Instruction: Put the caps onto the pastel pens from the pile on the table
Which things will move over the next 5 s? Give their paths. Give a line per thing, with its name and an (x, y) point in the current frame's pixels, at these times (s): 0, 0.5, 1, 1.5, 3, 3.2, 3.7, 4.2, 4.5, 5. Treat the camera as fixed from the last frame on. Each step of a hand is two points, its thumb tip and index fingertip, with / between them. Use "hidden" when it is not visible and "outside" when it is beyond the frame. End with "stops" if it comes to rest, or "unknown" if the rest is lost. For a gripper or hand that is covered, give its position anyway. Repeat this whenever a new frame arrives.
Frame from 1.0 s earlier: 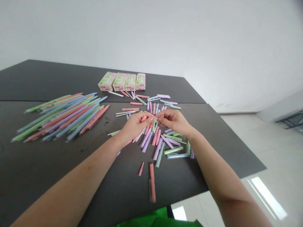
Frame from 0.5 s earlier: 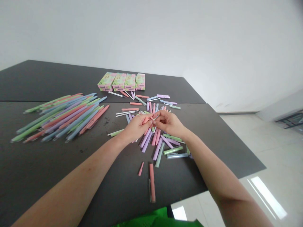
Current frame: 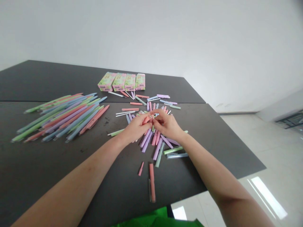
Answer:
white pen refill: (125, 115) (125, 115) (125, 115) (125, 115) (124, 115) (124, 114) (134, 102) (152, 97) (158, 92) (157, 101)
left hand: (150, 124)/(157, 116) (151, 121)/(152, 125) (156, 119)/(156, 126) (155, 118)/(153, 125) (154, 126)/(152, 131) (154, 127)/(153, 132) (153, 124)/(154, 130) (151, 122)/(154, 124) (151, 122)/(154, 124) (149, 118)/(152, 121)
right hand: (156, 122)/(150, 115) (158, 113)/(159, 109) (155, 114)/(156, 113) (153, 117)/(153, 115) (129, 112)/(127, 113) (129, 113)/(128, 113) (140, 106)/(140, 107) (154, 104)/(154, 102) (157, 99)/(159, 97) (156, 104)/(158, 107)

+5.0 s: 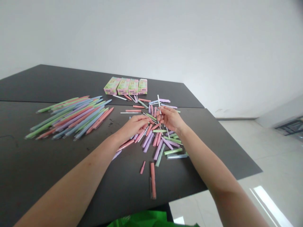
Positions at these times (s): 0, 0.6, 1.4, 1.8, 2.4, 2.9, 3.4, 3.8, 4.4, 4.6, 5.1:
white pen refill: (159, 105) (150, 114) (151, 124) (149, 125) (148, 124) (148, 126) (147, 126) (145, 124) (145, 122) (145, 122) (146, 127)
left hand: (152, 120)/(155, 123) (143, 124)/(147, 124) (143, 128)/(148, 126) (145, 130)/(149, 127) (144, 129)/(149, 124) (145, 129)/(149, 127) (145, 128)/(146, 131) (143, 127)/(144, 129) (142, 126)/(144, 127) (142, 125)/(143, 127) (142, 129)/(144, 130)
right hand: (159, 107)/(160, 110) (157, 120)/(156, 119) (157, 123)/(156, 124) (153, 122)/(157, 122) (154, 121)/(153, 120) (153, 122)/(154, 123) (151, 124)/(152, 125) (162, 112)/(163, 115) (161, 126)/(161, 126) stops

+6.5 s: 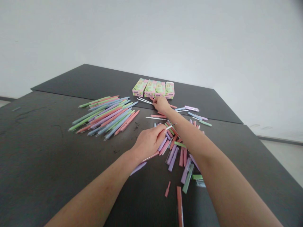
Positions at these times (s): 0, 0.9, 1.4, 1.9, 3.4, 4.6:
white pen refill: (169, 127) (172, 132) (173, 131) (174, 133) (174, 136) (175, 138)
white pen refill: (146, 100) (161, 113) (182, 132) hidden hidden hidden
white pen refill: (144, 102) (151, 115) stops
left hand: (165, 132)/(167, 133) (168, 135)/(169, 138) (170, 136)/(170, 138) (171, 138)/(171, 139) (171, 139)/(172, 139) (173, 141)/(177, 141)
right hand: (155, 103)/(154, 104) (172, 116)/(169, 117) (187, 132)/(183, 133) (190, 137)/(186, 136) (187, 137)/(185, 135) (193, 138)/(190, 134)

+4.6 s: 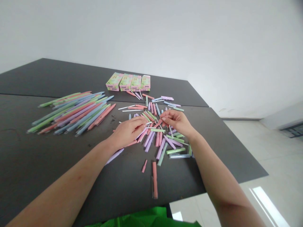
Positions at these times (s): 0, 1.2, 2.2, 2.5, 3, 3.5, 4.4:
pink pen: hidden hidden (141, 129) (141, 128) (138, 124) stops
white pen refill: (148, 124) (151, 126) (151, 124) (151, 124) (149, 120) stops
pink pen tube: hidden hidden hidden hidden (159, 123) (159, 123) (167, 113)
left hand: (146, 126)/(150, 126) (147, 128)/(149, 129) (148, 130)/(152, 128) (147, 128)/(149, 130) (146, 124)/(148, 124) (145, 121)/(148, 119) (145, 123)/(148, 121)
right hand: (161, 120)/(161, 118) (155, 125)/(153, 125) (159, 119)/(158, 120) (158, 120)/(158, 121) (164, 113)/(162, 114) (162, 123)/(157, 124) (171, 114)/(168, 113)

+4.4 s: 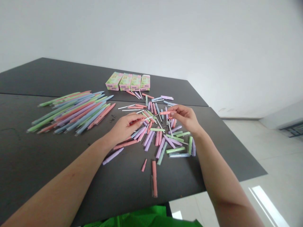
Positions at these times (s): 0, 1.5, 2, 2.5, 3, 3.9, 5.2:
pink pen: (137, 122) (145, 123) (144, 125) (144, 124) (144, 125) (145, 124) (123, 107)
pink pen tube: (167, 113) (158, 120) (153, 123) (155, 122) (153, 124) (154, 124) (129, 104)
left hand: (144, 122)/(148, 120) (145, 125)/(152, 121) (145, 126)/(154, 122) (144, 125)/(151, 122) (145, 126)/(151, 123) (143, 125)/(149, 123) (119, 112)/(123, 106)
right hand: (170, 114)/(168, 113) (158, 122)/(156, 121) (156, 120)/(159, 129) (158, 124)/(158, 121) (156, 120)/(159, 132) (155, 126)/(154, 123) (159, 115)/(158, 119)

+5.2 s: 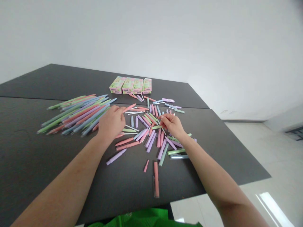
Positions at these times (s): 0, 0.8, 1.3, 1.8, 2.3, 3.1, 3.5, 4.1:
pink pen: (126, 110) (117, 114) (111, 116) stops
pink pen tube: (132, 107) (121, 110) (116, 111) stops
left hand: (122, 114)/(126, 109) (120, 117)/(127, 114) (115, 122)/(120, 120) (122, 118)/(128, 112) (134, 124)/(141, 122) (141, 128)/(146, 128) (143, 129)/(148, 128) (151, 142)/(158, 141)
right hand: (160, 117)/(159, 121) (158, 114)/(156, 114) (144, 109)/(140, 108) (147, 114)/(142, 116) (168, 118)/(162, 116) (173, 129)/(169, 129) (172, 129)/(169, 129) (171, 126)/(166, 126)

